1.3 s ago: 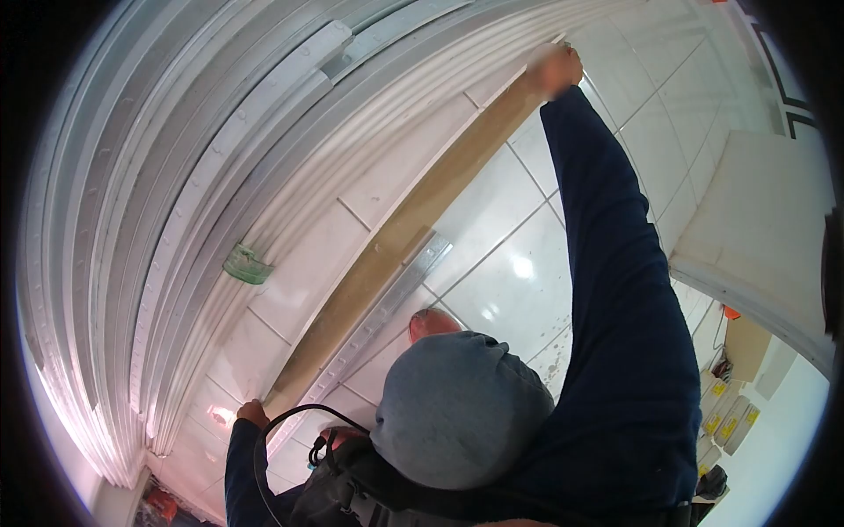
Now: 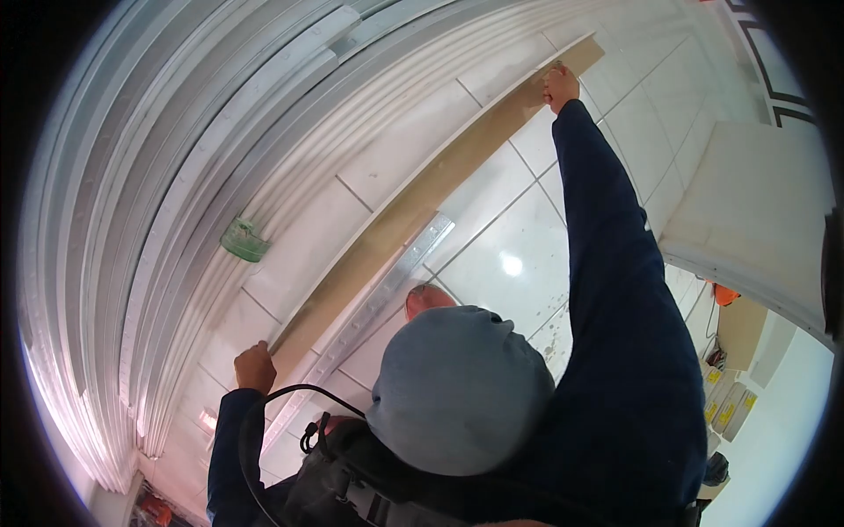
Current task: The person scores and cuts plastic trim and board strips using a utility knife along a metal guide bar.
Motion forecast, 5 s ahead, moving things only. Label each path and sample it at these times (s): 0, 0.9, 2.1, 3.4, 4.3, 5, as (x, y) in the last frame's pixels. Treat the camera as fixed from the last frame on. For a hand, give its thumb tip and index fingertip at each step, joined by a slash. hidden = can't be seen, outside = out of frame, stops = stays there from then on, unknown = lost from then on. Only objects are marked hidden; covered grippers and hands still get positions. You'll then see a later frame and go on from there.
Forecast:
red utility knife: (557, 72) (502, 132) (486, 135) (480, 137) (519, 94) (446, 169)
long tan board strip: (414, 204) (412, 209) (395, 216) (395, 216) (407, 196) (408, 193)
thin white trim strip: (400, 191) (400, 189) (389, 191) (389, 189) (397, 174) (398, 171)
left hand: (262, 361)/(263, 356) (271, 347)/(272, 341) (254, 362)/(252, 355) (263, 355)/(260, 346) (270, 338)/(265, 326) (268, 337)/(264, 324)
right hand: (548, 69)/(550, 67) (499, 124)/(502, 114) (478, 135)/(482, 124) (472, 138)/(478, 127) (516, 93)/(511, 90) (436, 171)/(443, 157)

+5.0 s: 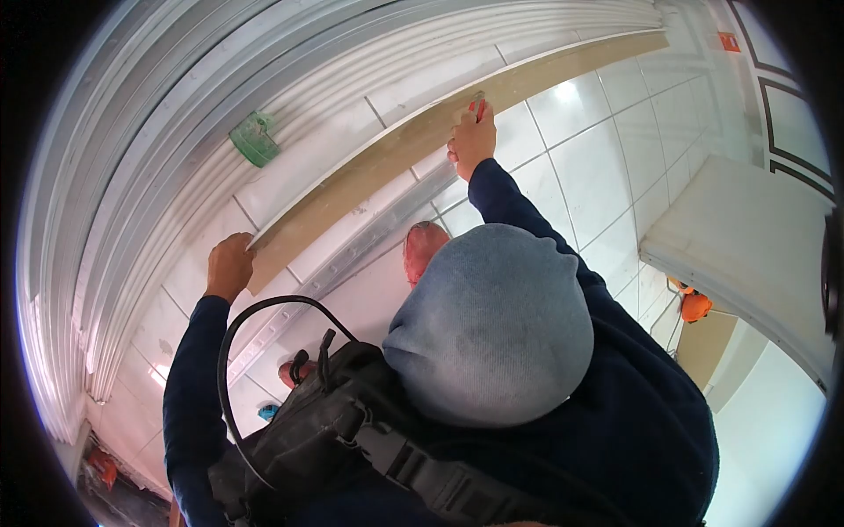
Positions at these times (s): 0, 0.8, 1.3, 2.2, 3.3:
red utility knife: (476, 113) (521, 85) (460, 118) (382, 174) (507, 77)
long tan board strip: (438, 125) (467, 108) (478, 100) (477, 102) (472, 114)
thin white trim strip: (429, 107) (457, 89) (466, 84) (463, 84) (304, 174)
left hand: (252, 252)/(250, 238) (288, 213)/(285, 202) (287, 214)/(285, 204) (287, 217)/(284, 204) (136, 372)/(132, 363)
right hand: (468, 112)/(475, 103) (513, 81)/(513, 82) (449, 122)/(454, 118) (373, 188)/(386, 165) (500, 60)/(496, 64)

